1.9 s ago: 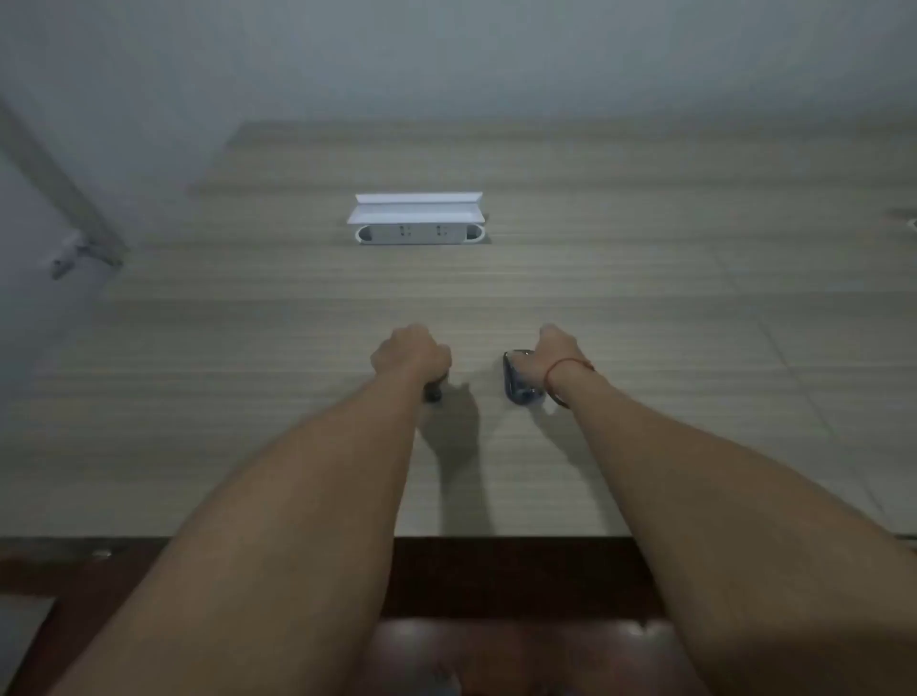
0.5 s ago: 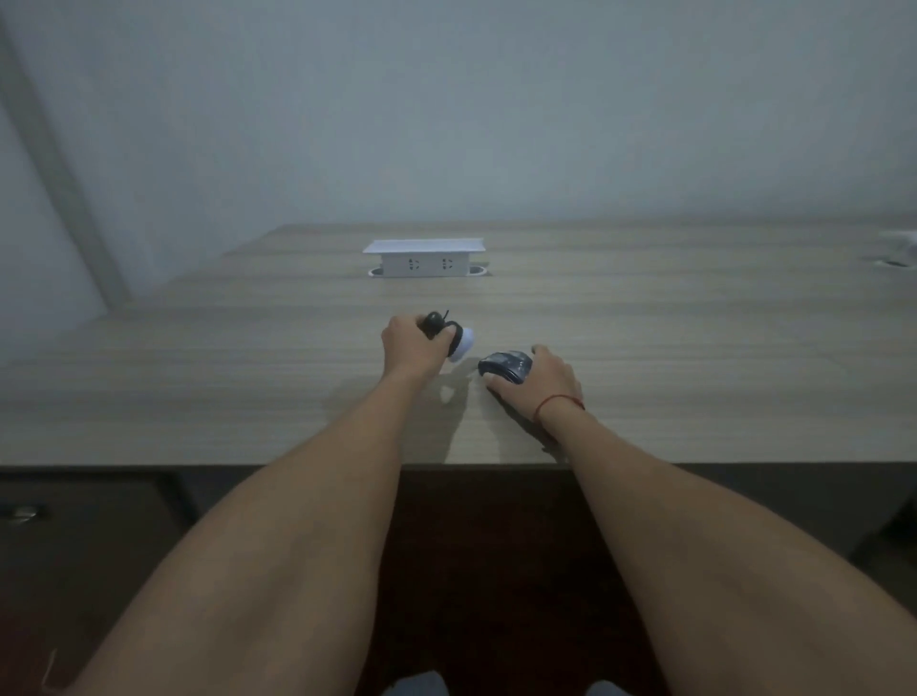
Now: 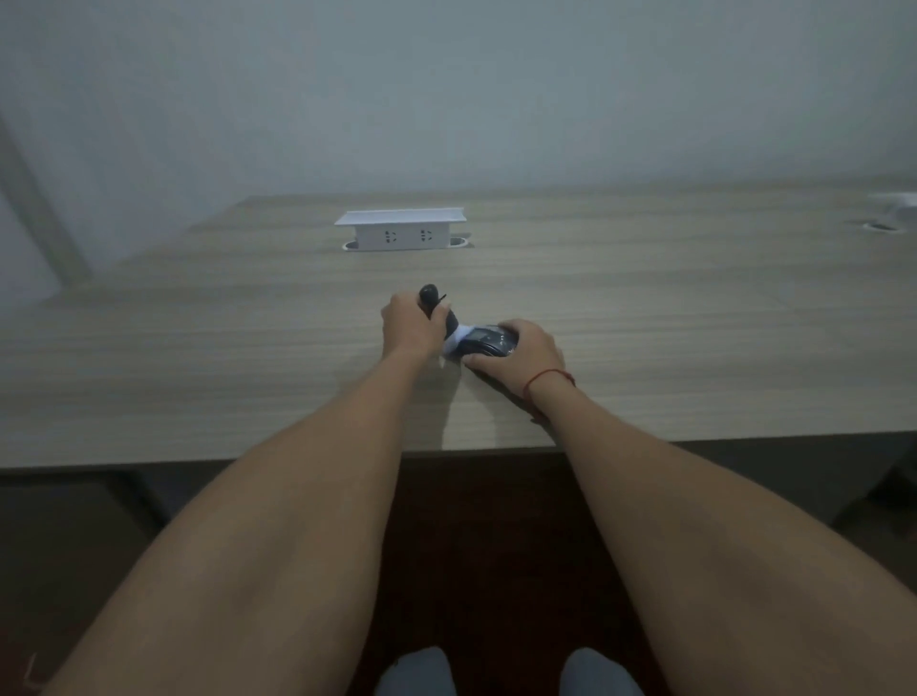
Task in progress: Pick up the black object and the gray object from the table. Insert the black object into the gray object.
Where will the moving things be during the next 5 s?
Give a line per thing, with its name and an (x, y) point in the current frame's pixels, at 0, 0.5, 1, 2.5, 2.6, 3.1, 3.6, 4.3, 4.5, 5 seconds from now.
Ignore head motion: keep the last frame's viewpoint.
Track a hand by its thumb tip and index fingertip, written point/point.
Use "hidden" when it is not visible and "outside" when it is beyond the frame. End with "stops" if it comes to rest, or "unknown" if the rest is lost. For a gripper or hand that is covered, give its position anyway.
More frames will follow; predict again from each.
black brush with white bristles: (444, 319) (458, 295) (448, 310) (443, 312) (447, 302) (449, 325) (435, 327) (448, 336) (443, 334) (456, 328)
left hand: (445, 299)/(434, 312) (459, 280)/(450, 288) (454, 298)/(440, 309) (441, 295)/(426, 298) (445, 290)/(435, 296) (447, 310)/(432, 314) (433, 312)/(411, 314) (445, 318)/(431, 330) (436, 315)/(431, 328) (455, 310)/(441, 323)
right hand: (459, 360)/(491, 332) (457, 362)/(490, 331) (460, 366)/(490, 335) (457, 365)/(513, 310) (456, 362)/(510, 310) (459, 353)/(486, 339) (514, 317)/(502, 343) (498, 328)/(499, 328) stops

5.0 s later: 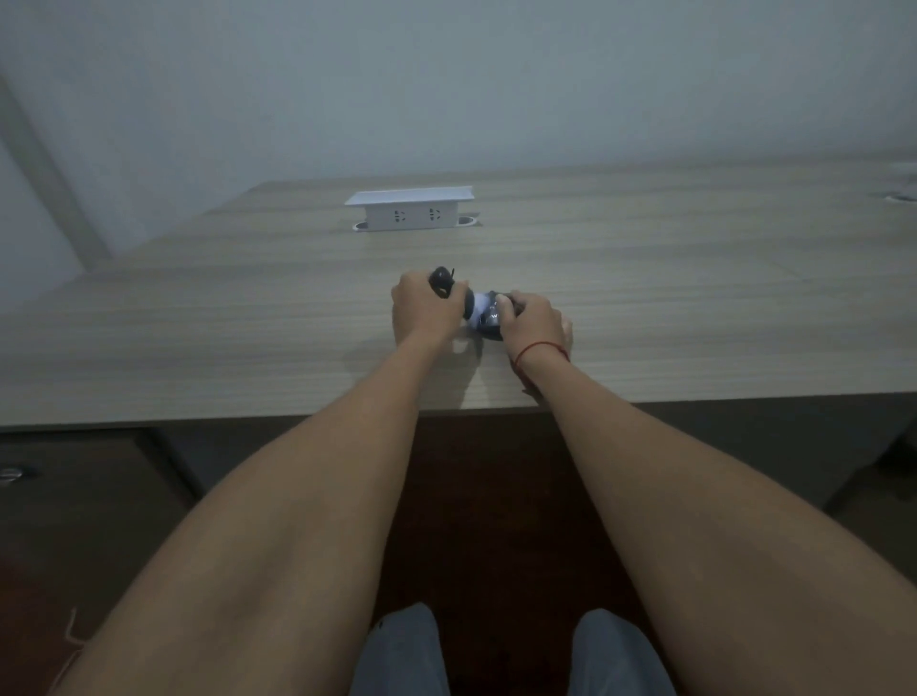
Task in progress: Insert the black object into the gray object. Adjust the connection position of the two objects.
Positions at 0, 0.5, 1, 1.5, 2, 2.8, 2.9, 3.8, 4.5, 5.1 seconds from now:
black brush with white bristles: (461, 297) (461, 291) (463, 286) (453, 280) (478, 289) (473, 281) (487, 293) (429, 302) (446, 291) (435, 300)
left hand: (460, 279)/(447, 292) (454, 276)/(445, 292) (454, 272)/(447, 285) (450, 259)/(442, 277) (477, 257)/(463, 279) (469, 258)/(461, 279) (486, 268)/(475, 287) (430, 275)/(414, 287) (450, 273)/(432, 278) (437, 283)/(420, 290)
right hand: (505, 294)/(501, 302) (503, 294)/(501, 302) (504, 295)/(502, 300) (487, 293)/(496, 309) (471, 322)/(497, 305) (472, 318)/(501, 306) (471, 322)/(496, 310) (470, 340)/(486, 302) (473, 301)/(507, 297) (483, 307)/(510, 294)

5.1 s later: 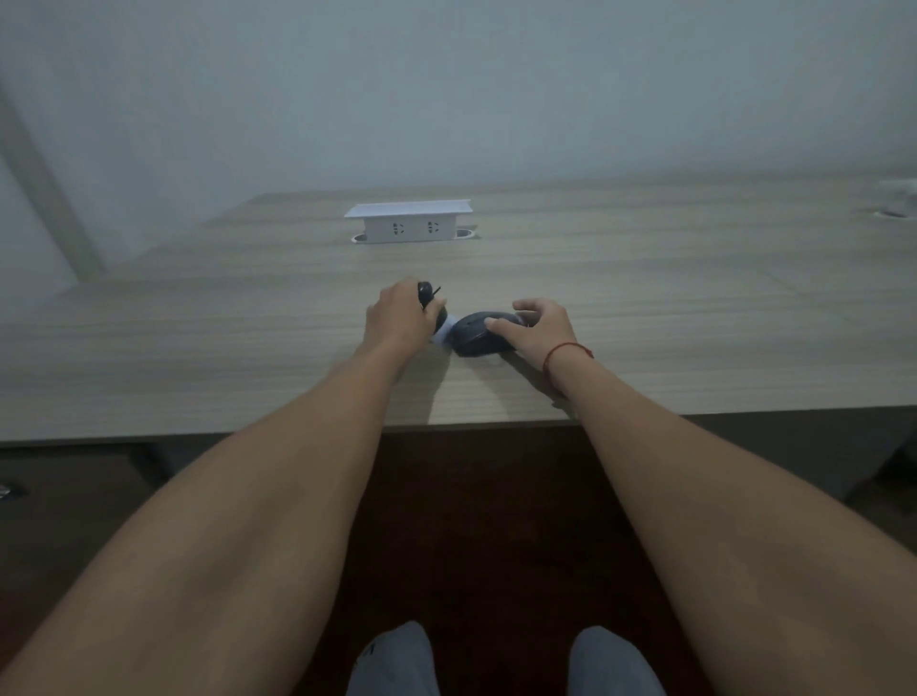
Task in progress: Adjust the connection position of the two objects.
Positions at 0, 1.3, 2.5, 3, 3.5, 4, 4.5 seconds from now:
black brush with white bristles: (436, 313) (464, 293) (472, 293) (457, 304) (461, 320) (459, 328) (456, 330)
dark gray computer mouse: (484, 334) (497, 328) stops
left hand: (438, 296)/(421, 303) (461, 271)/(450, 296) (474, 273)/(458, 284) (460, 283)/(444, 291) (463, 301)/(450, 317) (461, 310)/(452, 326) (458, 311)/(448, 322)
right hand: (484, 320)/(510, 307) (464, 327)/(493, 318) (476, 347)/(516, 295) (477, 341)/(518, 296) (498, 306)/(515, 308) (501, 307)/(516, 311) (494, 309)/(510, 310)

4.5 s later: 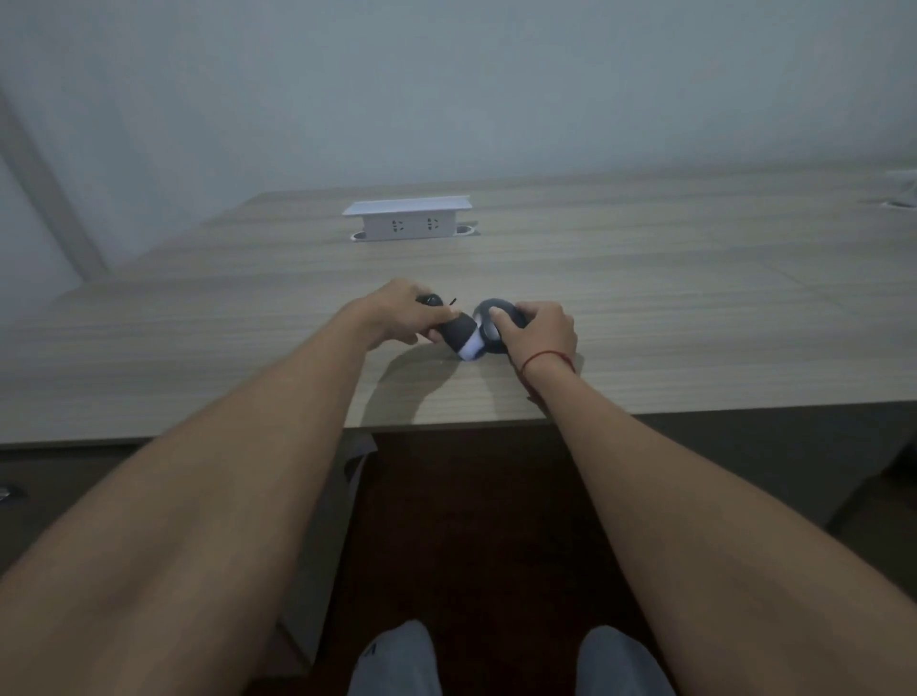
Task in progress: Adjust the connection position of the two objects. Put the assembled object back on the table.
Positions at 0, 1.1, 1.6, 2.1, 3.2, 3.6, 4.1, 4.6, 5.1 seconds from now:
black brush with white bristles: (454, 327) (449, 305) (460, 291) (445, 305) (446, 309) (449, 302) (443, 317) (473, 286) (458, 302)
left hand: (457, 309)/(447, 320) (446, 290)/(436, 301) (462, 271)/(450, 290) (442, 285)/(435, 305) (442, 293)/(431, 308) (443, 282)/(434, 306) (444, 293)/(420, 315) (481, 260)/(467, 277) (466, 284)/(451, 298)
right hand: (492, 306)/(510, 306) (494, 317)/(505, 315) (500, 314)/(506, 315) (486, 310)/(502, 312) (485, 322)/(522, 313) (451, 322)/(498, 316) (460, 344)/(505, 298) (463, 344)/(488, 315) (462, 346)/(515, 285)

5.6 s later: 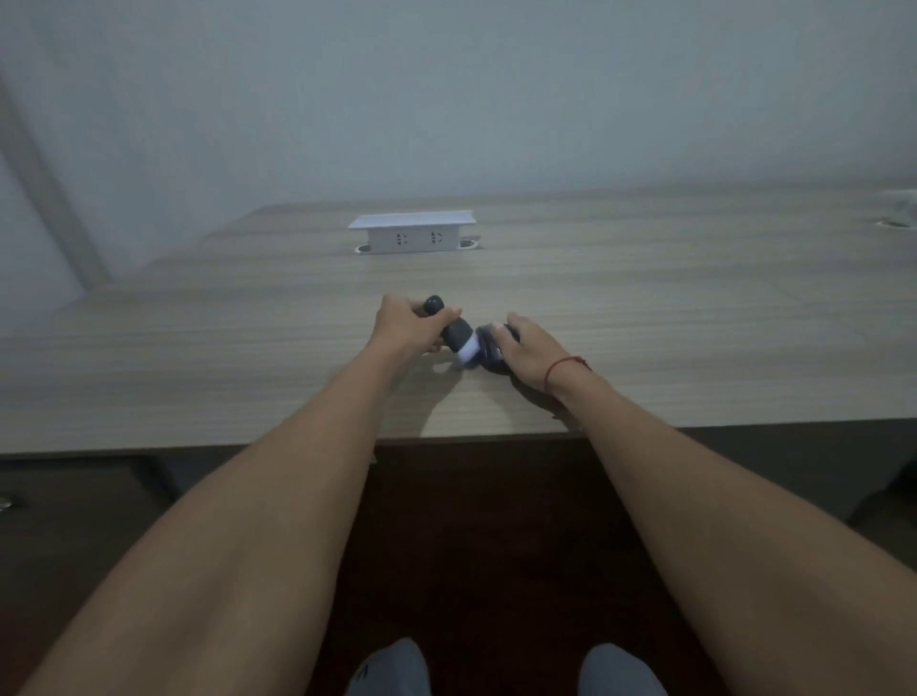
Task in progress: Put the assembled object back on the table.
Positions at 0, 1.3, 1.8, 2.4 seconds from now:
black brush with white bristles: (454, 332) (465, 338) (467, 344) (441, 348)
left hand: (460, 309)/(446, 317) (467, 321)/(453, 332) (469, 331)/(453, 336) (440, 343)/(427, 349)
right hand: (492, 324)/(496, 339) (504, 325)/(499, 331) (506, 324)/(507, 327) (488, 330)/(502, 321)

